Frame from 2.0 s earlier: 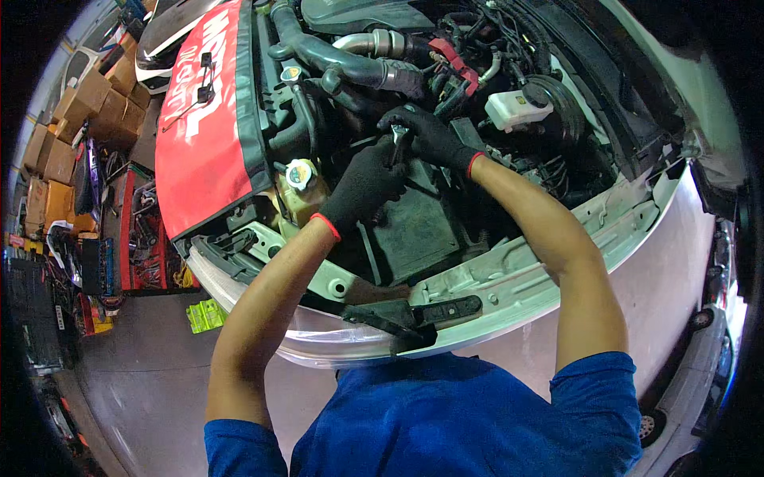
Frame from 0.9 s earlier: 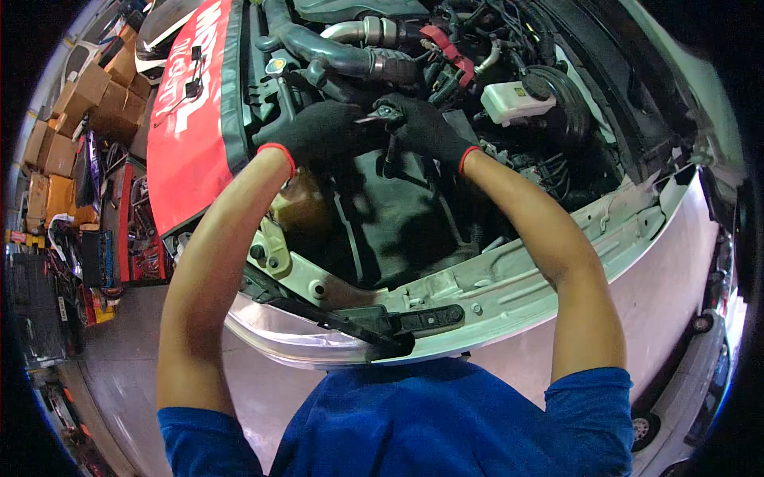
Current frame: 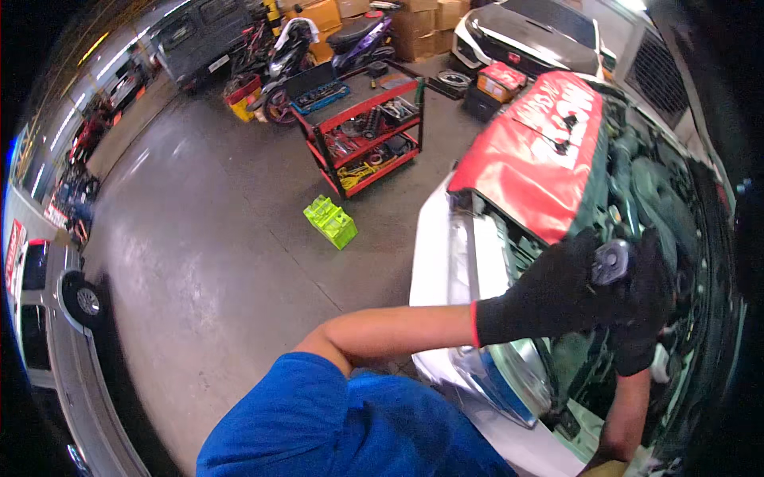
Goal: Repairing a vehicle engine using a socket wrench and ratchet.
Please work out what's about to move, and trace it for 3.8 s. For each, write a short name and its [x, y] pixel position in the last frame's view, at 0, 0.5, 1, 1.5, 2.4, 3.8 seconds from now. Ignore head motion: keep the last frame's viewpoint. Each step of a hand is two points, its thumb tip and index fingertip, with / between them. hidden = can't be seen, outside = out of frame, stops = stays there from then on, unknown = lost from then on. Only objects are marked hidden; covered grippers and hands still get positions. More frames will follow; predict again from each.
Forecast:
chrome ratchet wrench with black handle: [609, 265] [259, 215] [221, 173] [216, 146] [212, 195] [220, 133]
long steel socket extension bar: hidden [296, 204] [264, 166] [227, 137] [228, 189] [239, 124]
short steel socket: hidden [334, 193] [299, 162] [329, 110] hidden hidden
deep steel socket: hidden hidden hidden hidden [308, 109] [276, 90]
left hand: [615, 313]/[608, 247] [271, 221]/[270, 207] [238, 168]/[238, 168] [212, 139]/[212, 144] [219, 191]/[218, 194] [228, 129]/[229, 130]
right hand: [621, 277]/[634, 238] [334, 199]/[323, 178] [304, 156]/[309, 154] [330, 111]/[330, 109] [305, 108]/[311, 107] [277, 86]/[280, 85]

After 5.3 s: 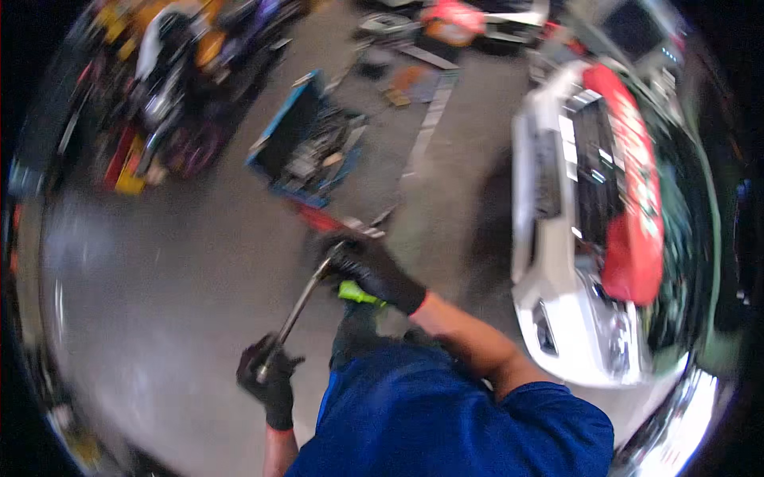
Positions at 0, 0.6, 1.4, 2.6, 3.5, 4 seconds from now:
chrome ratchet wrench with black handle: [266, 370] [510, 391] [637, 353] [657, 297] [652, 298] [651, 297]
long steel socket extension bar: [300, 305] [562, 372] [647, 353] [653, 305] hidden hidden
deep steel socket: [333, 254] [591, 375] [650, 361] hidden hidden hidden
left hand: [276, 348]/[270, 338] [522, 374]/[522, 366] [642, 340]/[643, 336] [658, 306]/[661, 300] [648, 305]/[650, 300] [649, 303]/[649, 300]
right hand: [337, 253]/[324, 246] [601, 366]/[593, 370] [651, 363]/[652, 364] [654, 295]/[658, 286] [650, 304]/[654, 294] [651, 296]/[656, 288]

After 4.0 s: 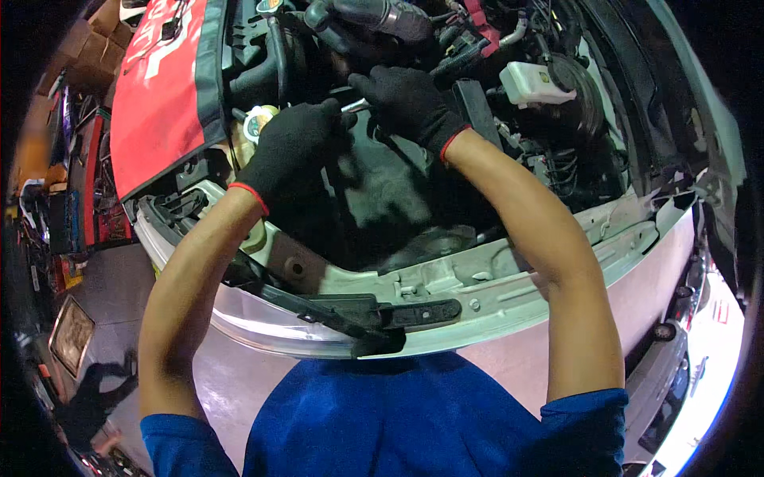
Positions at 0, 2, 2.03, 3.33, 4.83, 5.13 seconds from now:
chrome ratchet wrench with black handle: [350, 109] [421, 150] [423, 148] [470, 121] [409, 96] [398, 87]
left hand: [335, 127]/[331, 121] [375, 63]/[370, 65] [378, 64]/[375, 66] [463, 83]/[463, 84] [393, 108]/[397, 95] [396, 107]/[395, 88]
right hand: [375, 103]/[361, 77] [381, 97]/[368, 89] [383, 94]/[371, 85] [458, 146]/[460, 112] [399, 94]/[411, 81] [383, 96]/[389, 79]

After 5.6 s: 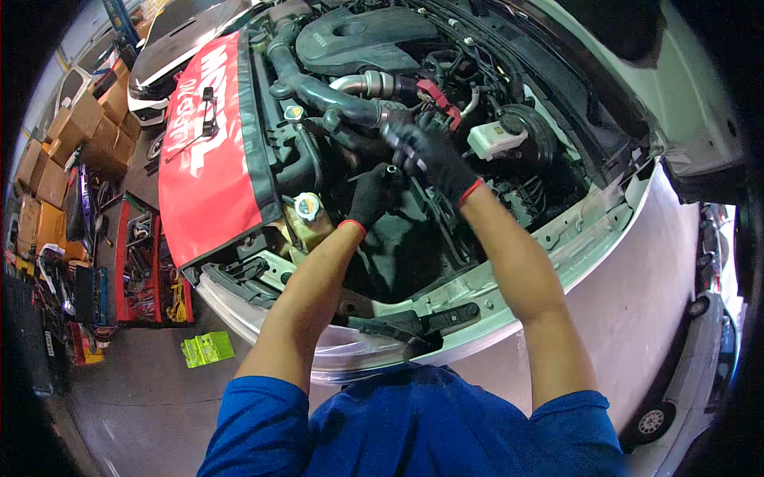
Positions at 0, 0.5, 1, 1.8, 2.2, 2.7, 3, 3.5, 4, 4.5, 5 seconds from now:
chrome ratchet wrench with black handle: [424, 181] [436, 204] [432, 220] [426, 244] stops
long steel socket extension bar: [392, 172] hidden hidden [395, 166] [414, 169] [404, 177] [429, 170] [479, 148] [469, 141] [482, 156] [455, 158]
deep steel socket: hidden hidden hidden hidden hidden hidden hidden [454, 160] [449, 162] [455, 161] [411, 165]
left hand: [402, 186]/[399, 169] [417, 179]/[414, 169] [409, 180]/[405, 168] [386, 200]/[390, 190] [402, 194]/[400, 190] [400, 190]/[397, 190] [400, 201]/[399, 198] [390, 206]/[387, 207] [396, 205]/[392, 203] [288, 140]/[294, 128] [205, 116]/[206, 115]
right hand: [401, 138]/[395, 147] [427, 210]/[426, 198] [410, 179]/[404, 168] [392, 171]/[390, 159] [403, 174]/[402, 163] [394, 183]/[389, 174] [419, 173]/[415, 167] [478, 137]/[475, 131] [470, 135]/[470, 125] [500, 157]/[495, 136] [495, 148]/[503, 129]

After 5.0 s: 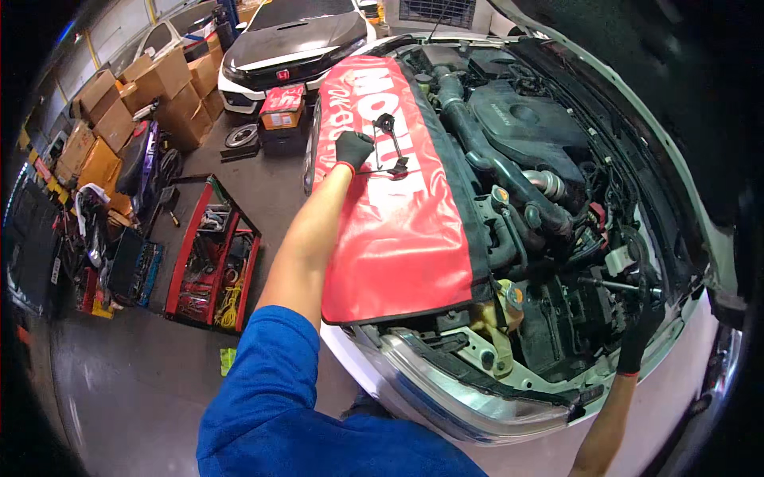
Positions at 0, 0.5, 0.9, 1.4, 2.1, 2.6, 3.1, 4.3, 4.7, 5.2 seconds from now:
chrome ratchet wrench with black handle: [561, 324] [561, 324] [561, 324] [561, 324] [561, 324] [554, 316] [548, 308] [562, 273] [558, 278] [557, 280]
long steel socket extension bar: [621, 286] [619, 293] [571, 299] [541, 265] [535, 271] [535, 279] [535, 287] [533, 280] [528, 286] hidden
deep steel socket: [589, 281] [571, 299] [555, 312] [528, 272] [527, 271] hidden hidden hidden hidden hidden
left hand: [372, 143]/[372, 142] [363, 152]/[367, 142] [489, 291]/[496, 272] [544, 278]/[549, 261] [530, 258]/[531, 245] [545, 284]/[551, 273] [539, 288]/[541, 278] [538, 293]/[544, 289] [539, 289]/[538, 287] [546, 268]/[548, 263]
right hand: [648, 289]/[653, 276] [622, 308]/[625, 294] [577, 293]/[578, 285] [541, 274]/[540, 265] [539, 276]/[538, 267] [535, 293]/[530, 288] [540, 311]/[540, 289] [547, 280]/[540, 276] [546, 279]/[538, 274] [544, 270]/[544, 263]

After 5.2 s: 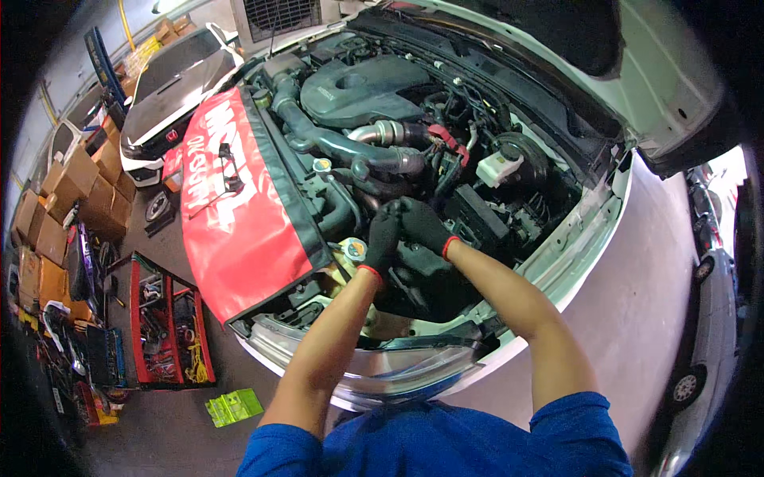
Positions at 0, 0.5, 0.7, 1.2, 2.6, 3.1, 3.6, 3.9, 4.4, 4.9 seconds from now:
chrome ratchet wrench with black handle: [412, 217] [433, 243] [428, 239] [422, 249] [411, 235] [401, 209] [411, 245] [400, 229] [415, 219] [459, 230]
left hand: [399, 211]/[404, 205] [419, 222]/[419, 212] [414, 215]/[414, 213] [413, 218]/[412, 216] [399, 214]/[406, 207] [389, 217]/[389, 207] [292, 245]/[285, 221] [373, 251]/[360, 218] [400, 240]/[406, 222] [396, 231]/[392, 221]
right hand: [398, 214]/[399, 207] [441, 264]/[444, 242] [443, 253]/[440, 234] [428, 256]/[424, 239] [424, 244]/[427, 240] [402, 215]/[399, 210] [395, 243]/[386, 242] [399, 225]/[387, 223] [401, 219]/[392, 214] [425, 215]/[422, 209]

